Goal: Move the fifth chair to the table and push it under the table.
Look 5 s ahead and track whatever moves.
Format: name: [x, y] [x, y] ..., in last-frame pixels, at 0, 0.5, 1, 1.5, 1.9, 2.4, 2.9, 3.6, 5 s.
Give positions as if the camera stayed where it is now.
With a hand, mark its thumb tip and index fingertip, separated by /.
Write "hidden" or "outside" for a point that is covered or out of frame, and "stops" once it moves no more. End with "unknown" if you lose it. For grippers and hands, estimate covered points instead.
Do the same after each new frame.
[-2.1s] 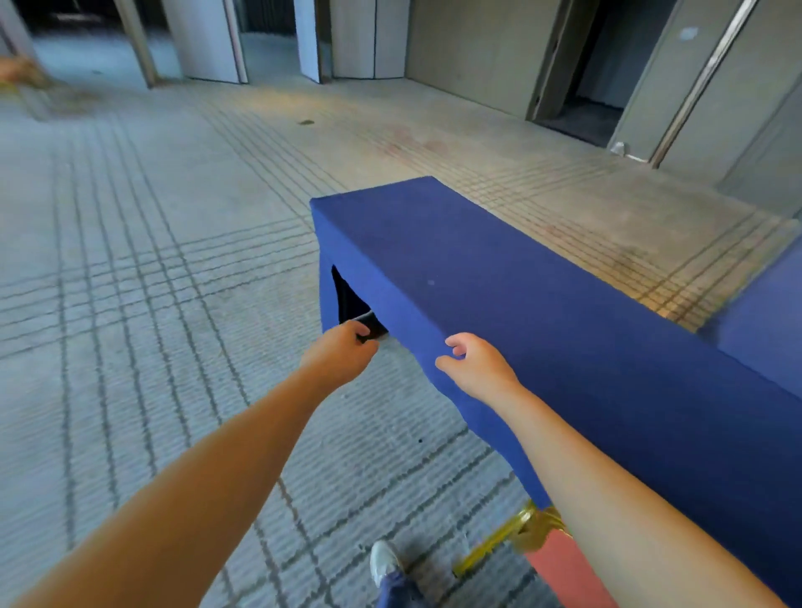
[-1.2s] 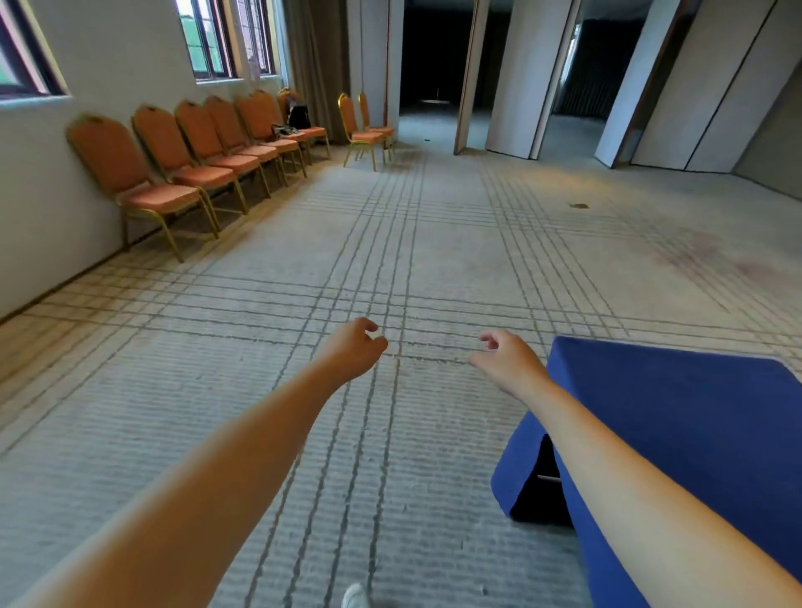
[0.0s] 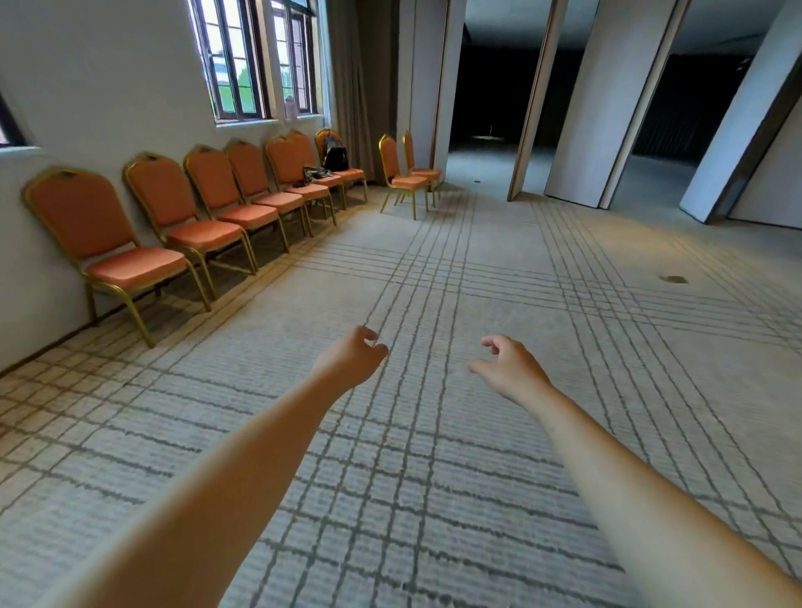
left hand: [387, 342]/[374, 333] [402, 242]/[394, 241] [434, 201]/[428, 201] [447, 181]/[442, 182] [454, 167]/[450, 169] [460, 153]/[455, 154] [456, 147]/[452, 149] [453, 140]/[449, 141] [428, 138]/[424, 140]
right hand: [466, 358]/[481, 337] [453, 249]/[466, 244] [470, 204]/[478, 202] [477, 182]/[481, 179] [480, 168]/[485, 167] [481, 152]/[484, 151] [474, 148]/[476, 146] [466, 141]/[467, 140] [436, 137]/[435, 137]

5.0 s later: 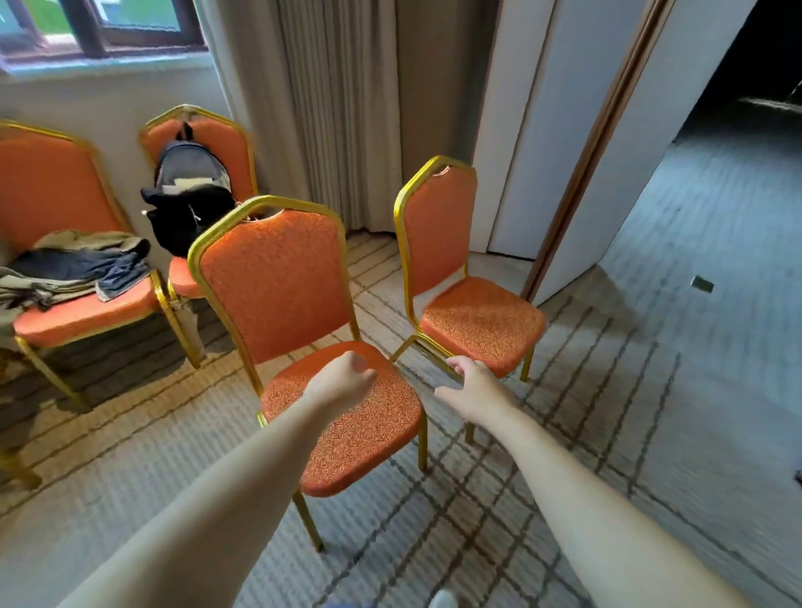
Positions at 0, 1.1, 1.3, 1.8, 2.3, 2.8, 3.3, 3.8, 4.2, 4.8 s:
orange banquet chair with gold frame: [328, 395] [328, 395] [328, 395] [328, 395] [328, 395] [328, 395] [328, 406] [326, 407] [329, 401] [328, 362]
left hand: [375, 370]/[364, 363] [284, 313]/[274, 325] [274, 338]/[267, 351] [323, 384]/[322, 401] [352, 420]/[357, 441] [347, 439]/[357, 457] [350, 453]/[358, 461] [348, 454]/[359, 455] [348, 454]/[361, 457] [365, 427]/[383, 448]
right hand: [436, 385]/[446, 357] [315, 286]/[305, 279] [301, 304]/[285, 301] [312, 333]/[293, 340] [316, 356]/[297, 360] [307, 371]/[287, 367] [300, 374]/[301, 375] [298, 374]/[304, 376] [295, 369]/[302, 372] [275, 323]/[279, 332]

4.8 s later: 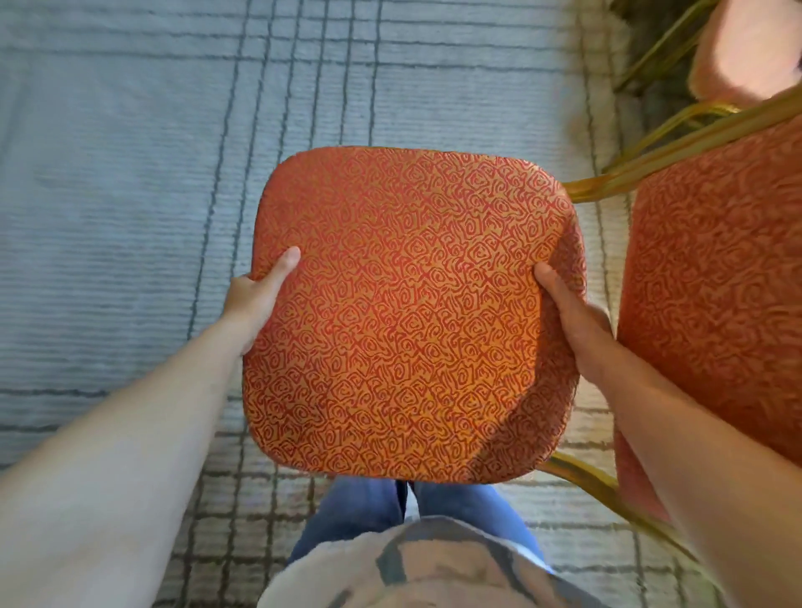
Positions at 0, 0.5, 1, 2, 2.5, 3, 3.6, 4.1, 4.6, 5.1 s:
orange banquet chair with gold frame: [439, 316] [314, 441] [338, 155] outside outside outside outside outside outside outside
left hand: [294, 249]/[283, 274] [221, 267]/[224, 298] [232, 116]/[235, 166] outside outside outside outside outside outside outside
right hand: [536, 268]/[533, 289] [510, 289]/[503, 309] [521, 154]/[507, 196] outside outside outside outside outside outside outside

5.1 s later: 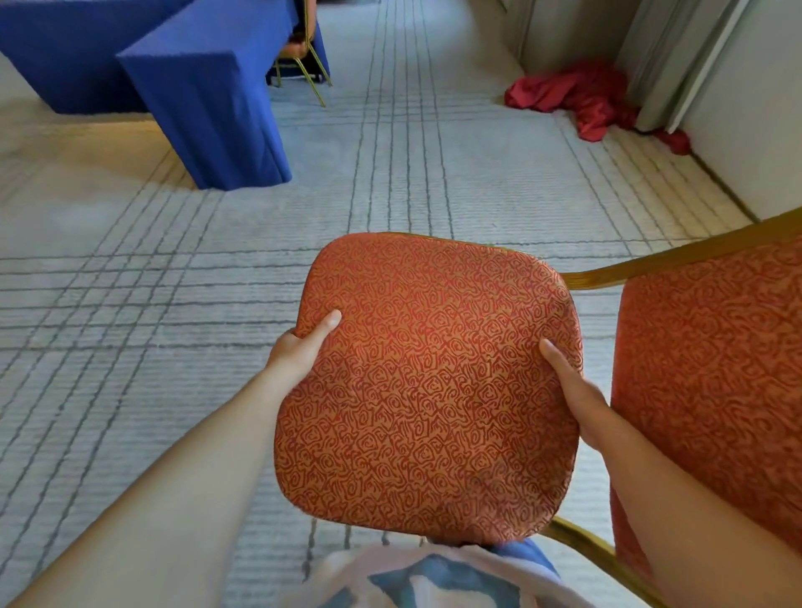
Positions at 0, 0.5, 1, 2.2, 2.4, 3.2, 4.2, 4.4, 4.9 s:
orange banquet chair with gold frame: [451, 386] [443, 232] [410, 145] [382, 41] [371, 28] outside [335, 15] [336, 24] [340, 53]
left hand: [336, 310]/[324, 333] [367, 179]/[359, 205] [352, 98]/[346, 123] [341, 12]/[338, 31] [333, 2]/[331, 15] outside [304, 0]/[301, 14] [306, 10]/[304, 22] [314, 44]/[313, 51]
right hand: [543, 341]/[532, 360] [497, 183]/[496, 224] [452, 109]/[457, 148] [406, 8]/[413, 46] outside/[401, 34] outside [352, 0]/[356, 12] [353, 11]/[356, 19] [357, 43]/[357, 50]

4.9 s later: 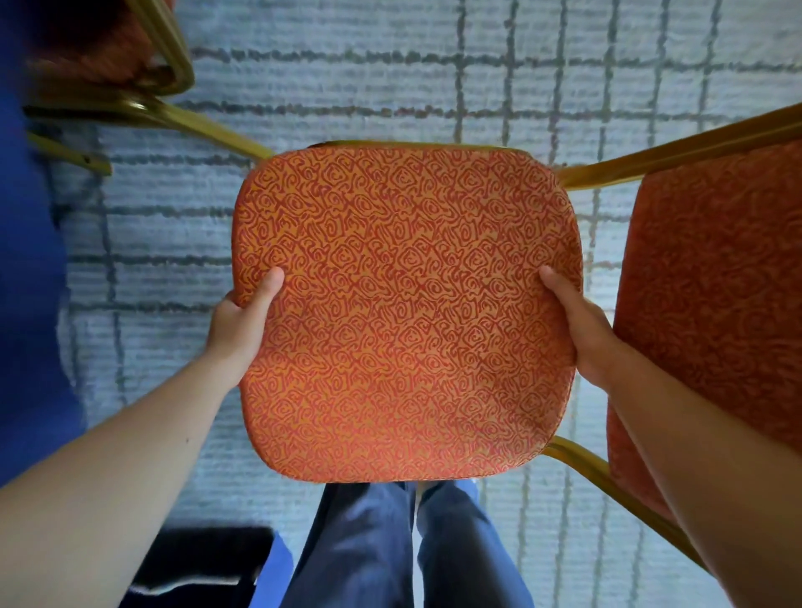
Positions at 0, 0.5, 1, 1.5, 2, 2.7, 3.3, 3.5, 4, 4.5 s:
orange banquet chair with gold frame: [432, 313] [423, 301] [431, 301] [462, 311] [462, 311] [462, 311] [462, 311] [462, 311] [462, 311] [480, 315]
left hand: [275, 271]/[276, 281] [282, 273]/[279, 278] [301, 310]/[262, 304] [463, 544]/[415, 490] unknown
right hand: [540, 274]/[524, 288] [520, 260]/[517, 277] [515, 288]/[539, 293] [698, 471]/[677, 421] unknown

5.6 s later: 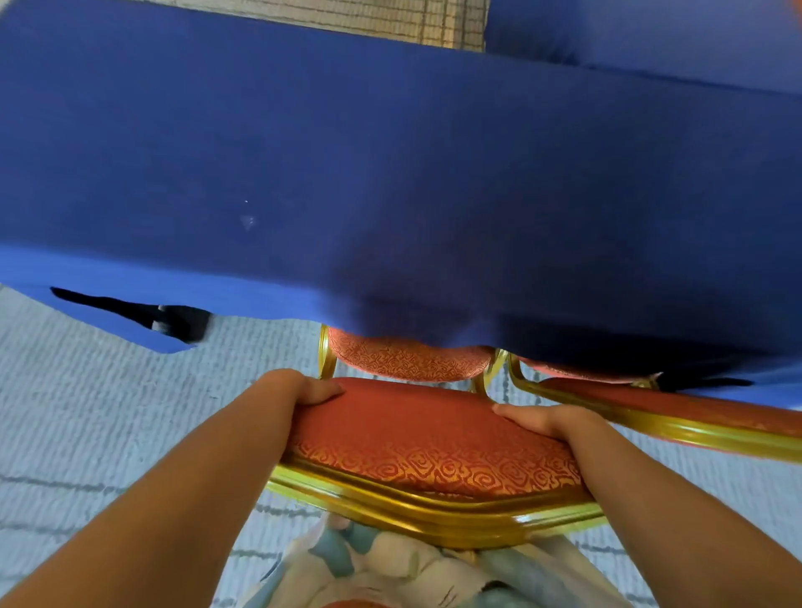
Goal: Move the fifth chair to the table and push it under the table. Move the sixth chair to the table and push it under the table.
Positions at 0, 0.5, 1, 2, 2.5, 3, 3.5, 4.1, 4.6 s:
left hand: [346, 384]/[304, 407] [350, 345]/[315, 361] [323, 329]/[309, 339] outside unknown
right hand: [492, 401]/[508, 435] [480, 365]/[493, 396] [426, 331]/[427, 321] outside unknown

